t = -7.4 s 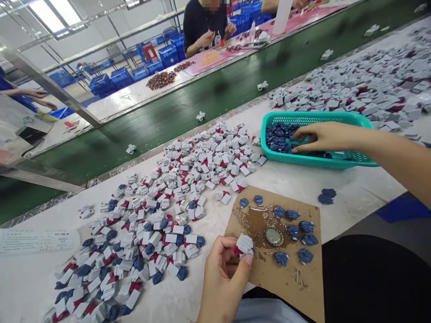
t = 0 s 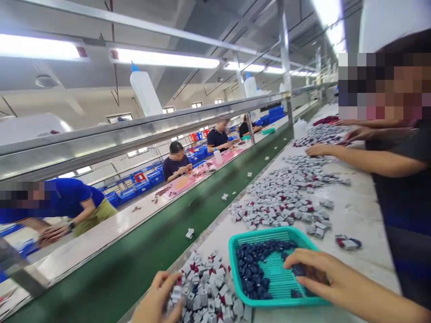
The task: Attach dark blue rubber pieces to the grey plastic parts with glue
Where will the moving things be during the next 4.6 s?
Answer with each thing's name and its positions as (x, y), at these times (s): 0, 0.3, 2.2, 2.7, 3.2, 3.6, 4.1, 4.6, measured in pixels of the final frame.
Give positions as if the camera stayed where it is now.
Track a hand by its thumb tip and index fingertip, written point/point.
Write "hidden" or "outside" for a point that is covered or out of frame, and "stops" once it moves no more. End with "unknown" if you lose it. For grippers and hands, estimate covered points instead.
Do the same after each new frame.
left hand: (180, 296)/(183, 280) (191, 310)/(192, 291) unknown

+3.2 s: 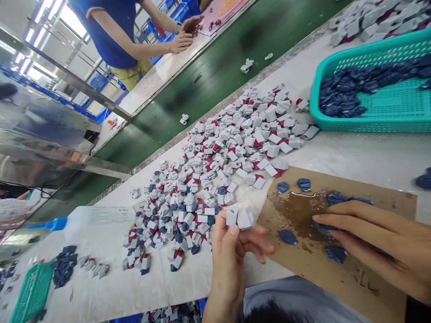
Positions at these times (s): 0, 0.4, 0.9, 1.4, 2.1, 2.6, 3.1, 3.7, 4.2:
grey and red plastic part: (238, 218) (254, 233) (250, 237) (279, 262) (284, 270) (287, 258) hidden hidden hidden
dark blue rubber piece: (324, 227) (338, 227) (320, 222) (324, 261) (311, 269) (302, 274) (302, 286) (302, 299) hidden
left hand: (239, 221)/(244, 220) (243, 238)/(245, 229) (270, 247)/(252, 223) (288, 259)/(286, 248) (311, 285)/(300, 261) (265, 247)/(290, 253) (281, 260)/(295, 261) (275, 263)/(294, 278) (274, 280)/(283, 257)
right hand: (344, 235)/(315, 217) (352, 236)/(327, 221) (351, 235)/(316, 225) (338, 264)/(316, 247) unknown

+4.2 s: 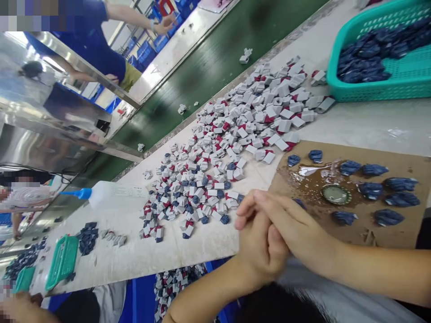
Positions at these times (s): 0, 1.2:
left hand: (282, 226)/(291, 215) (202, 241)/(162, 215)
right hand: (252, 189)/(242, 218) (227, 225)/(209, 200)

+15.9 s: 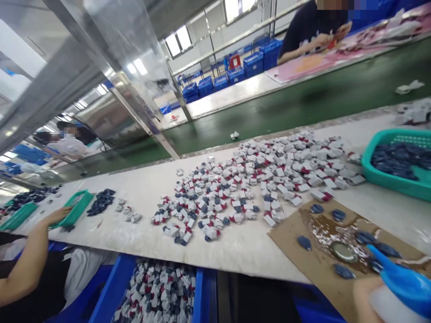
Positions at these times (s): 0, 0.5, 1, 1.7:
grey and red plastic part: (234, 135) (251, 134) (282, 132) (294, 253)

